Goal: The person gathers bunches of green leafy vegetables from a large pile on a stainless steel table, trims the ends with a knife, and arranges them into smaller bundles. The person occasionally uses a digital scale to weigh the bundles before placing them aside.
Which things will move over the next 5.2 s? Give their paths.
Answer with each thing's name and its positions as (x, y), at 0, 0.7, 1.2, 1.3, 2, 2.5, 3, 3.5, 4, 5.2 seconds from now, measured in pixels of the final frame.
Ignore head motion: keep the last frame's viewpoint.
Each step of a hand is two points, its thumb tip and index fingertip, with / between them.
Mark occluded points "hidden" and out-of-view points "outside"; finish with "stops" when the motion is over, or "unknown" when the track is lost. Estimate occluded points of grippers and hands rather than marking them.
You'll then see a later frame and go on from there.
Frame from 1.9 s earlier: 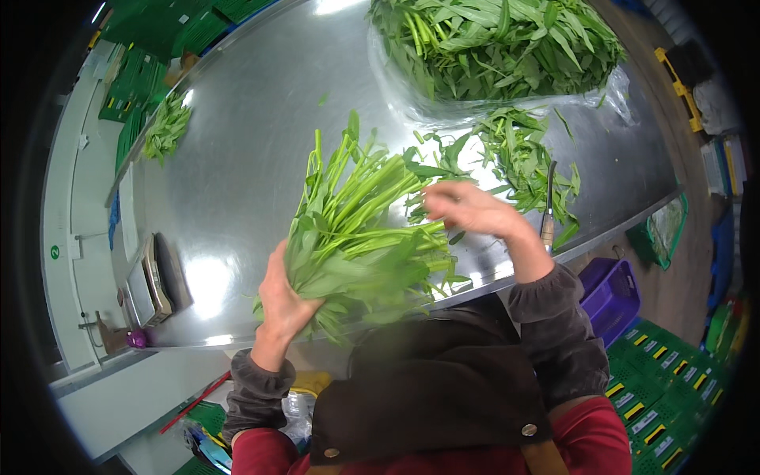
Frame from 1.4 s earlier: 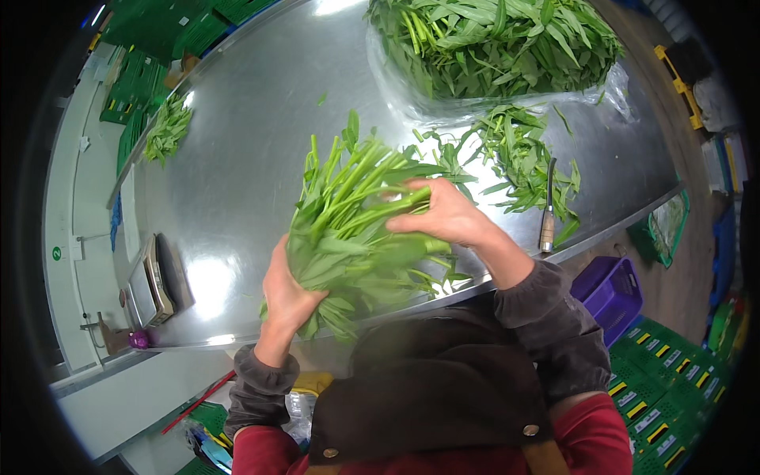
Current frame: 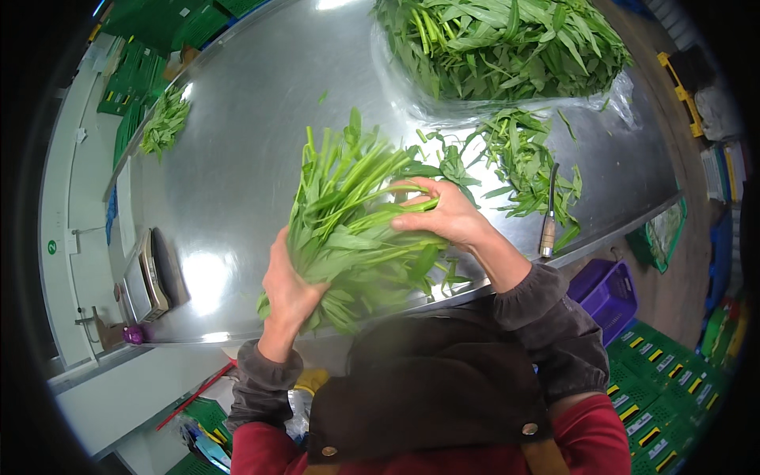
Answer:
bunch of water spinach: (347, 232) (358, 232) (339, 233) (342, 232) (336, 232) (335, 240) (331, 262) (328, 264) (322, 259) (291, 292)
left hand: (326, 272)/(292, 228) (347, 270)/(309, 222) (321, 281)/(287, 236) (323, 278)/(288, 232) (323, 275)/(296, 242) (323, 287)/(327, 263) (312, 319)/(332, 289) (309, 322)/(330, 295) (304, 310)/(321, 297) (277, 342)/(288, 303)
right hand: (396, 228)/(391, 187) (430, 225)/(415, 191) (456, 194)/(469, 146) (407, 228)/(413, 173) (393, 267)/(385, 239) (429, 188)/(424, 204) (490, 128)/(481, 142) (419, 199)/(417, 185) (420, 167)/(419, 176) (428, 167)/(420, 157)

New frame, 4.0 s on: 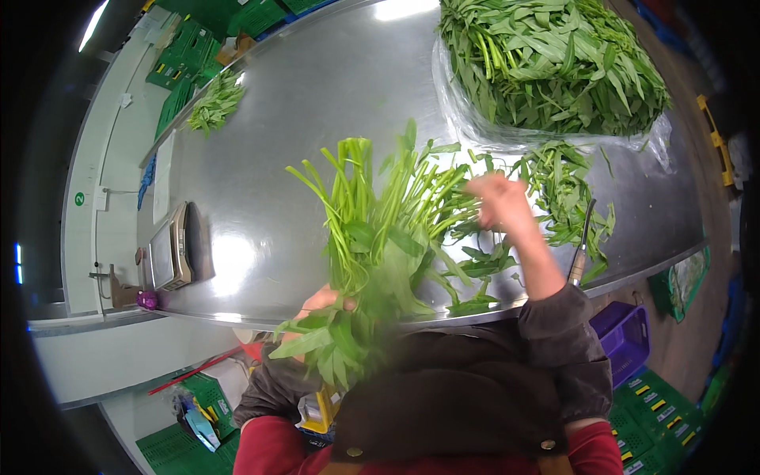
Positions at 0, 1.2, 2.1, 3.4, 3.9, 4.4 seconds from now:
bunch of water spinach: (366, 255) (332, 281) (372, 276) (314, 286) (289, 285) (284, 286)
left hand: (340, 301)/(358, 292) (306, 328)/(324, 293) (339, 329)/(359, 305) (301, 339)/(313, 300) (269, 344)/(277, 323) (272, 347)/(281, 324)
right hand: (471, 184)/(468, 192) (480, 184)/(472, 175) (456, 174)/(448, 189) (349, 247)/(357, 248) (376, 217)/(375, 221) (375, 216)/(373, 223)

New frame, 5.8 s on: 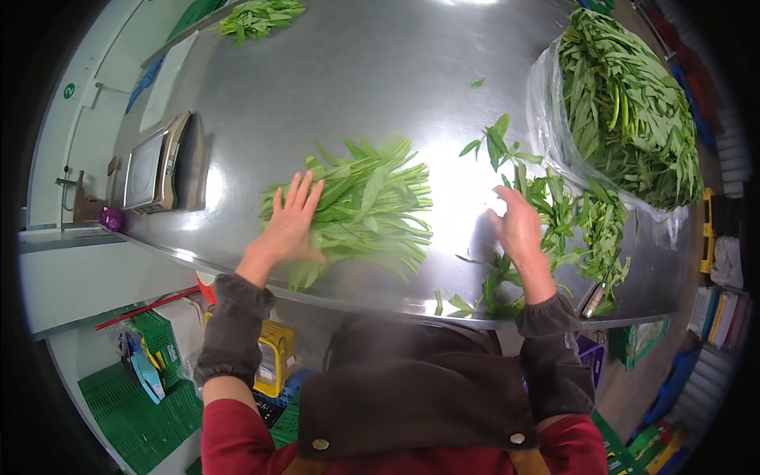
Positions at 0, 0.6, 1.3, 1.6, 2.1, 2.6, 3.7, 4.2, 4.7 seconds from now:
left hand: (323, 258)/(319, 178) (376, 213)/(356, 176) (371, 197)/(350, 166) (374, 200)/(359, 169) (374, 198)/(359, 172) (376, 195)/(363, 172) (345, 212)/(337, 190) stops
right hand: (495, 212)/(499, 189) (460, 212)/(456, 211) (431, 126)/(427, 126) (392, 154)/(385, 151) (393, 145)/(395, 145) (410, 141)/(413, 143) (407, 236)/(407, 228) (404, 242)/(410, 213) (459, 249)/(447, 236)

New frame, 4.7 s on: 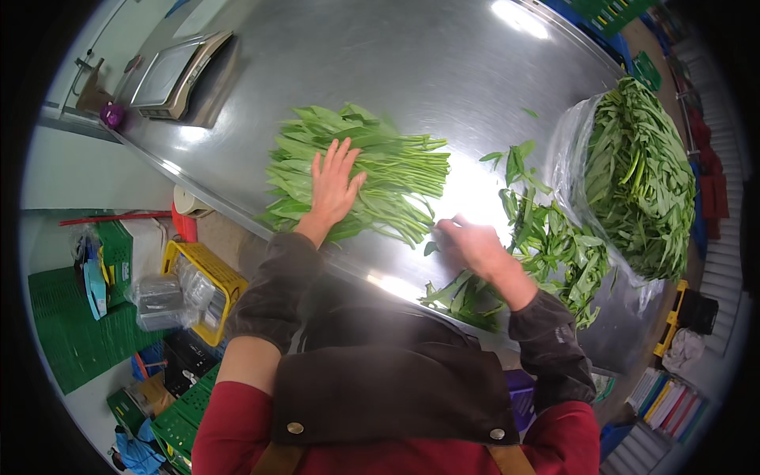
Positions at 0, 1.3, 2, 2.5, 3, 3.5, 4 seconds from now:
bunch of water spinach: (354, 173) (354, 173) (346, 178) (376, 156) (382, 168) (396, 170) (266, 70)
left hand: (361, 175)/(356, 149) (371, 231)/(351, 185) (393, 235)/(395, 228) (383, 226)/(383, 211) (392, 229)/(391, 221) (346, 226)/(351, 216) (322, 146)/(323, 134)
right hand: (453, 245)/(446, 229) (390, 213)/(395, 212) (399, 167)/(417, 172) (412, 211)/(425, 198) (402, 223)/(412, 216) (441, 245)/(436, 235) (486, 179)/(493, 168)

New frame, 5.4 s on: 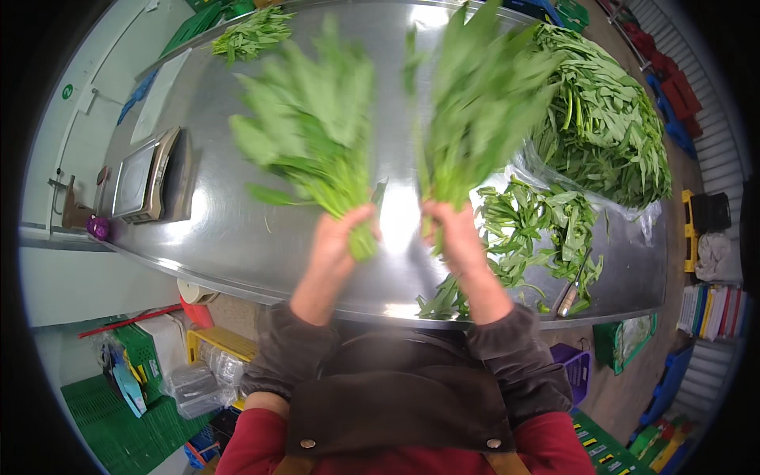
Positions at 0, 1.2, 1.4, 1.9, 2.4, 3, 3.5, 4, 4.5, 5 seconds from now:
bunch of water spinach: (392, 142) (392, 174) (398, 157) (376, 187) (323, 134) (254, 77) (243, 56) stops
left hand: (366, 207)/(367, 195) (393, 244)/(391, 209) (361, 240)/(372, 210) (333, 259)/(330, 218) (264, 165)/(255, 129) (208, 87)/(215, 65) (192, 78)/(184, 59) (249, 174)/(238, 158) (333, 194)/(322, 168) (441, 181)/(427, 154)
right hand: (427, 203)/(427, 198) (379, 232)/(385, 249) (372, 222)/(363, 220) (344, 221)/(347, 216) (265, 212)/(281, 190) (287, 226)/(290, 222) (282, 227)/(283, 223) (265, 224)/(267, 206) (491, 242)/(509, 224) (564, 293)/(572, 293)

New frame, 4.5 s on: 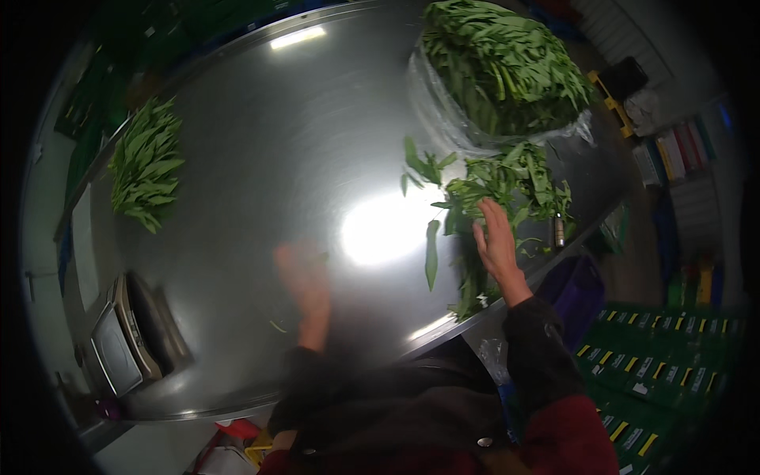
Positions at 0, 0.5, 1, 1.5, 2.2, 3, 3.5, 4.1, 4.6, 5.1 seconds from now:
curved knife with wooden handle: (558, 218) (550, 214) (545, 193) (556, 189) (556, 189) (556, 189) (556, 189) (545, 189) (470, 229) (443, 212)
bunch of water spinach: hidden hidden hidden (542, 57) (522, 63) (538, 48) outside (362, 249) (369, 254) (360, 253)
left hand: (315, 264)/(290, 245) (406, 197)/(379, 179) (523, 201)/(510, 185) (541, 22)/(529, 3) (537, 50)/(528, 40) (562, 47)/(550, 22) outside (415, 246)/(397, 204) (433, 229)/(414, 198) (420, 227)/(408, 204)
right hand: (478, 226)/(485, 203) (549, 226)/(554, 222) (548, 203)/(546, 196) (585, 74)/(586, 62) (561, 75)/(551, 58) (600, 42)/(571, 35) (558, 70)/(557, 56) (549, 205)/(551, 194) (467, 232)/(467, 230) (440, 225)/(446, 222)

